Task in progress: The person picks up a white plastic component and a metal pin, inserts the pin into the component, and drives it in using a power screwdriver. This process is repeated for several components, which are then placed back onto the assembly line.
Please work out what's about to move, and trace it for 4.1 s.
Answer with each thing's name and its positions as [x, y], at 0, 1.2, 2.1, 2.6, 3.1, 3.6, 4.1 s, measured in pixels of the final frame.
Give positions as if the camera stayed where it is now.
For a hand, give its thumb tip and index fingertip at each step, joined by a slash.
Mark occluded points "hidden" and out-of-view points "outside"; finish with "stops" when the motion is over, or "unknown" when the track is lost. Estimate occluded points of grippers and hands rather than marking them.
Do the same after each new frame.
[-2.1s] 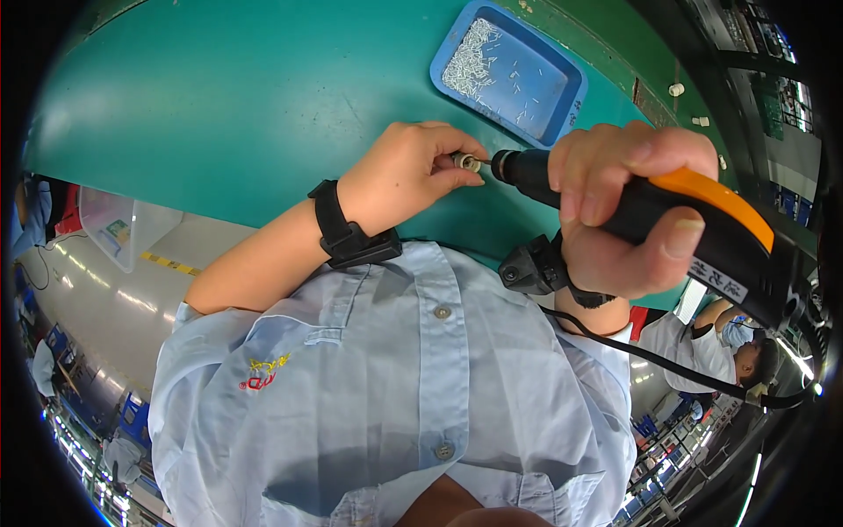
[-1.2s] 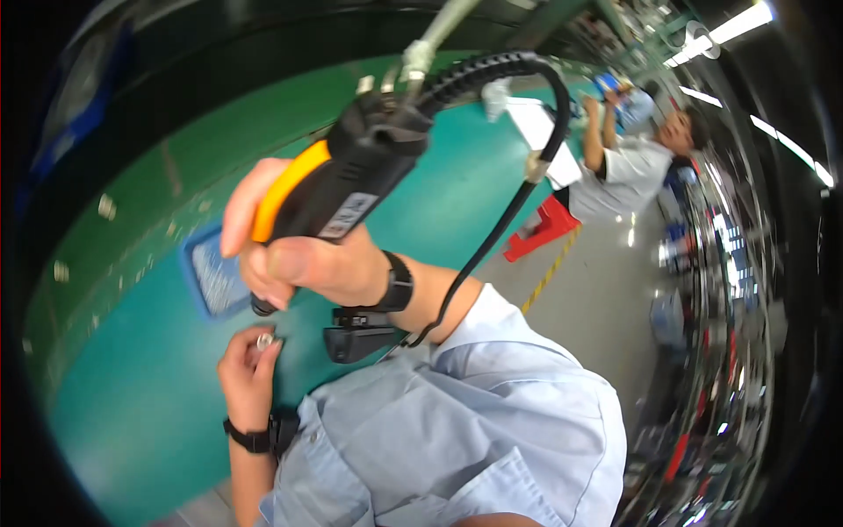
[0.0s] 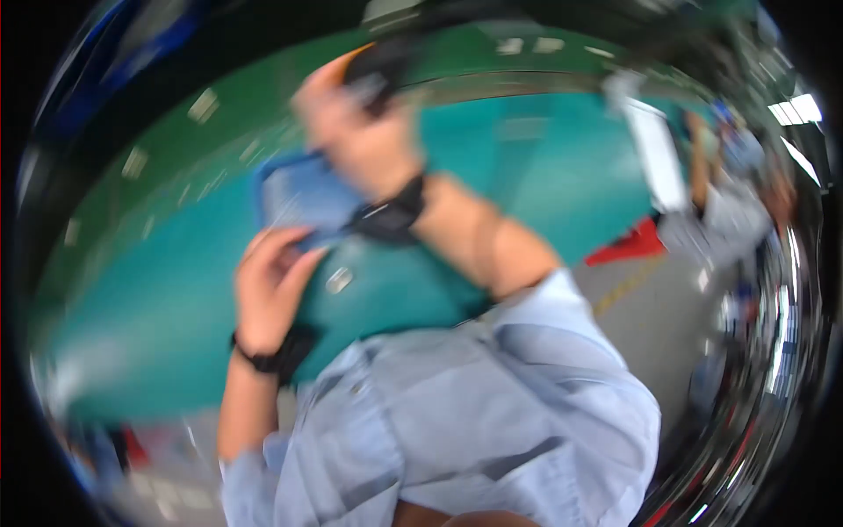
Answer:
black and orange power screwdriver: [362, 86] [385, 63] [459, 78] [400, 230] [354, 252] [354, 240] [540, 156]
white plastic component: [339, 279] [339, 279] [339, 279] [343, 268] [346, 271] [353, 272] [264, 112]
left hand: [314, 256]/[304, 236] [298, 196]/[294, 192] [315, 286]/[297, 253] [361, 280]/[346, 252] [356, 280]/[348, 256] [362, 281]/[354, 263] [274, 123]/[267, 111]
right hand: [316, 94]/[313, 85] [325, 88]/[338, 86] [397, 90]/[377, 91] [481, 194]/[368, 187] [337, 252]/[320, 220] [310, 272]/[325, 235] [637, 161]/[567, 108]

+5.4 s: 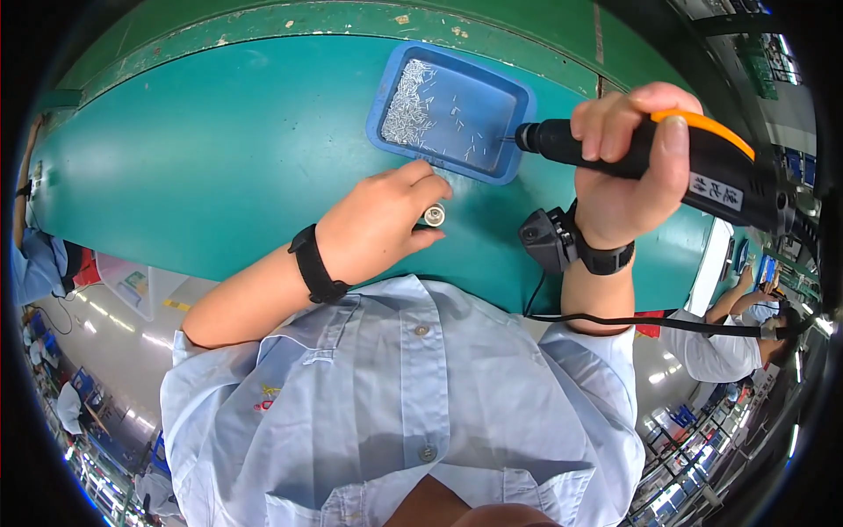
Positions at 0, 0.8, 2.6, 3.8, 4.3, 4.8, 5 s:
black and orange power screwdriver: [659, 155] [666, 161] [648, 259] [616, 235] [646, 161] [670, 275] [666, 261]
white plastic component: [433, 216] [446, 194] [446, 194] [458, 197] [448, 199] stops
left hand: [434, 228]/[441, 204] [475, 165]/[483, 143] [480, 193]/[480, 167] [472, 210]/[475, 190] [472, 192]/[478, 157] [480, 203]/[480, 182] [474, 202]/[475, 174]
right hand: [664, 118]/[629, 91] [680, 125]/[641, 95] [741, 326]/[699, 223] [672, 258]/[619, 195] [676, 138]/[628, 97] [741, 352]/[717, 268] [730, 322]/[684, 231]

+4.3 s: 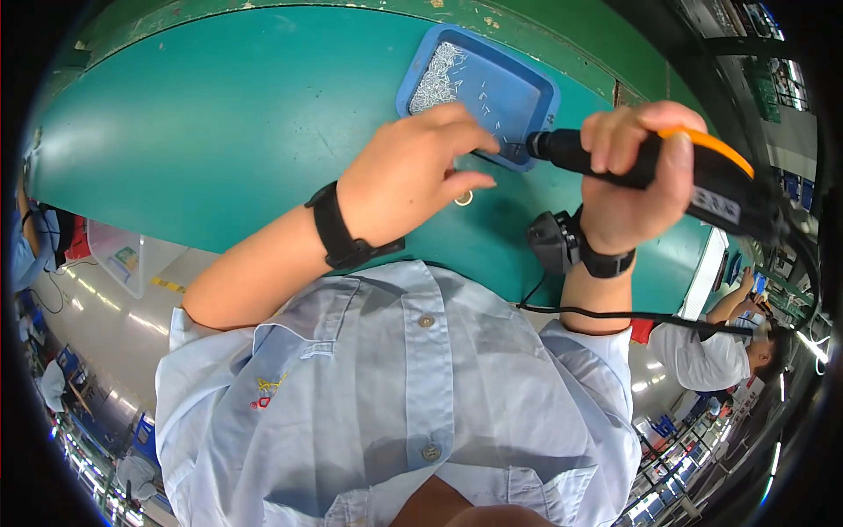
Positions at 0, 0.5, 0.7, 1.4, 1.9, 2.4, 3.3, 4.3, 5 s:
black and orange power screwdriver: [659, 167] [683, 275] [681, 261] [637, 214] [625, 218] [680, 270] [713, 233] [698, 189] [709, 253]
white plastic component: [464, 198] [464, 198] [464, 198] [468, 184] [467, 190] [491, 146] hidden outside outside
white plastic component: hidden hidden outside outside outside outside [622, 1] [438, 190] [438, 190]
left hand: [480, 187]/[489, 153] [488, 199]/[490, 178] [482, 198]/[486, 169] [461, 195]/[463, 173] [463, 202]/[467, 179] [475, 147]/[483, 134] [603, 30]/[602, 23] [499, 139]/[519, 116] [490, 157]/[495, 150]
right hand: [689, 148]/[646, 105] [745, 351]/[728, 269] [736, 322]/[699, 233] [649, 196]/[595, 140] [626, 208]/[584, 164] [724, 337]/[721, 262] [761, 261]/[741, 197] [742, 186]/[712, 130] [787, 330]/[779, 247]

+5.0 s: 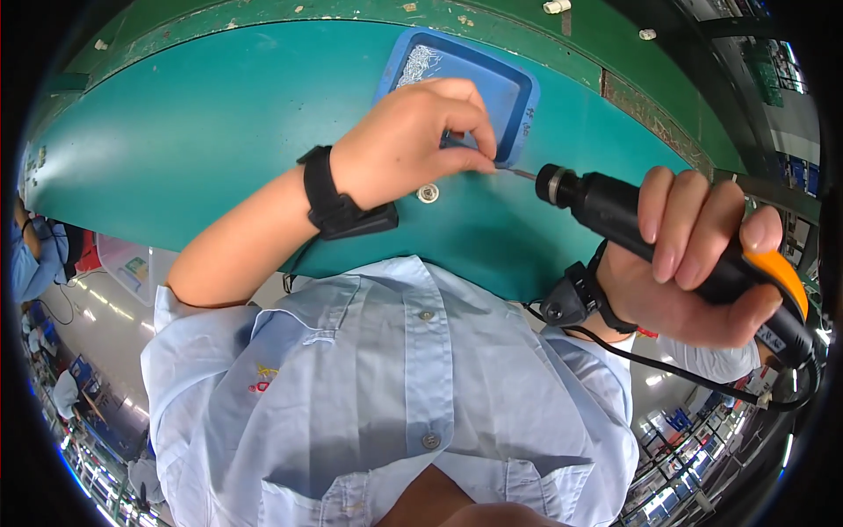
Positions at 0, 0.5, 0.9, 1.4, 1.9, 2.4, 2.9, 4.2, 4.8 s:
black and orange power screwdriver: [685, 248] [652, 189] [626, 145] [598, 173] [675, 156] [651, 153] [668, 216] [699, 254] [722, 305]
white plastic component: [428, 192] [439, 178] [446, 169] [454, 177] [456, 179] [447, 189] hidden [457, 149] hidden
left hand: [479, 162]/[483, 155] [468, 176]/[467, 152] [453, 188]/[454, 160] [461, 194]/[459, 168] [464, 197]/[466, 165] [463, 165]/[473, 136] [468, 187]/[464, 168] [457, 174]/[467, 151] outside
right hand: [775, 325]/[758, 239] [764, 270]/[710, 146] [700, 138]/[602, 71] [575, 152]/[542, 123] [753, 185]/[685, 106] [704, 148]/[639, 88] [772, 312]/[721, 192] [734, 338]/[720, 237] [738, 335]/[731, 275]

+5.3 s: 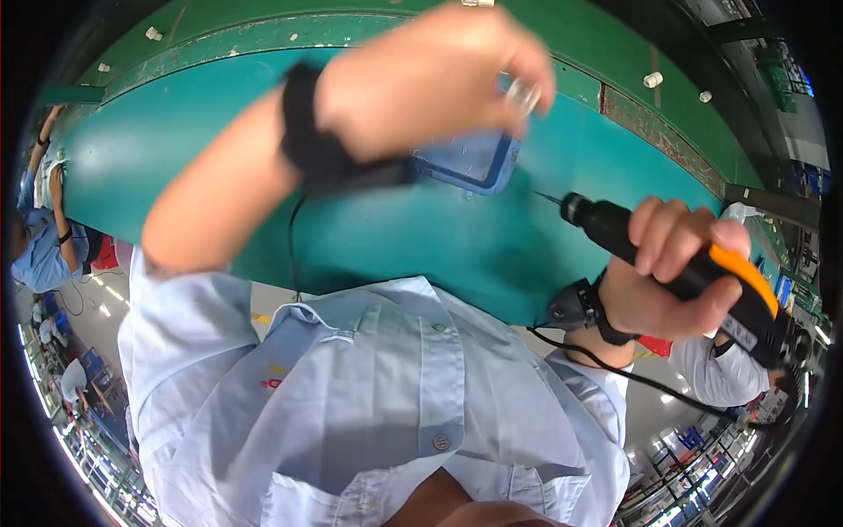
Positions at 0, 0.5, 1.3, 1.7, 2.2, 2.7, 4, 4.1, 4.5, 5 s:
black and orange power screwdriver: [678, 267] [626, 172] [645, 293] [610, 246] [583, 234] [642, 248] [627, 271] [624, 258] [601, 259] [575, 252]
white plastic component: [522, 96] [453, 220] [454, 211] [465, 209] [472, 210] [473, 215] [465, 208] stops
left hand: [508, 128]/[530, 107] [454, 240]/[464, 217] [479, 240]/[478, 221] [469, 231]/[476, 202] [475, 225]/[480, 203] [475, 231]/[480, 207] [490, 240]/[500, 207] [472, 235]/[485, 188] [471, 229]/[476, 208] [467, 229]/[473, 207]
right hand: [737, 298]/[718, 226] [632, 148]/[600, 120] [712, 387]/[687, 299] [666, 272]/[611, 193] [566, 226]/[548, 181] [704, 275]/[647, 201] [698, 319]/[669, 232] [687, 304]/[654, 213] [636, 276]/[592, 211] [564, 262]/[544, 208]

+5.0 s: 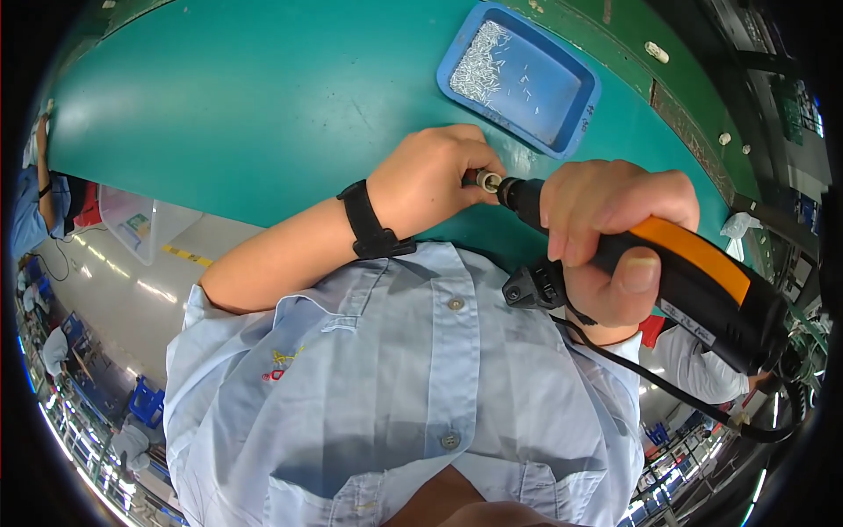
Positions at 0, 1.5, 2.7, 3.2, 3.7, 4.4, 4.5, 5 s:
black and orange power screwdriver: [652, 257] [759, 238] [705, 154] [726, 201] [734, 245] [705, 281] [697, 276] [651, 253]
white plastic component: [489, 182] [710, 111] stops
white plastic component: hidden outside [498, 206] [494, 195] [494, 195] [494, 190] [498, 183] [497, 181]
left hand: [485, 201]/[495, 178] outside [499, 221]/[508, 198] [535, 127]/[549, 111] [537, 136]/[544, 128] [500, 200]/[510, 176] [496, 204]/[505, 179] [498, 198]/[503, 179]
right hand: [650, 269]/[614, 197] [786, 266]/[768, 195] [701, 119]/[678, 87] [760, 198]/[743, 150] [791, 289]/[782, 229] [757, 351]/[747, 264] [743, 348]/[731, 254] [667, 278]/[638, 203]

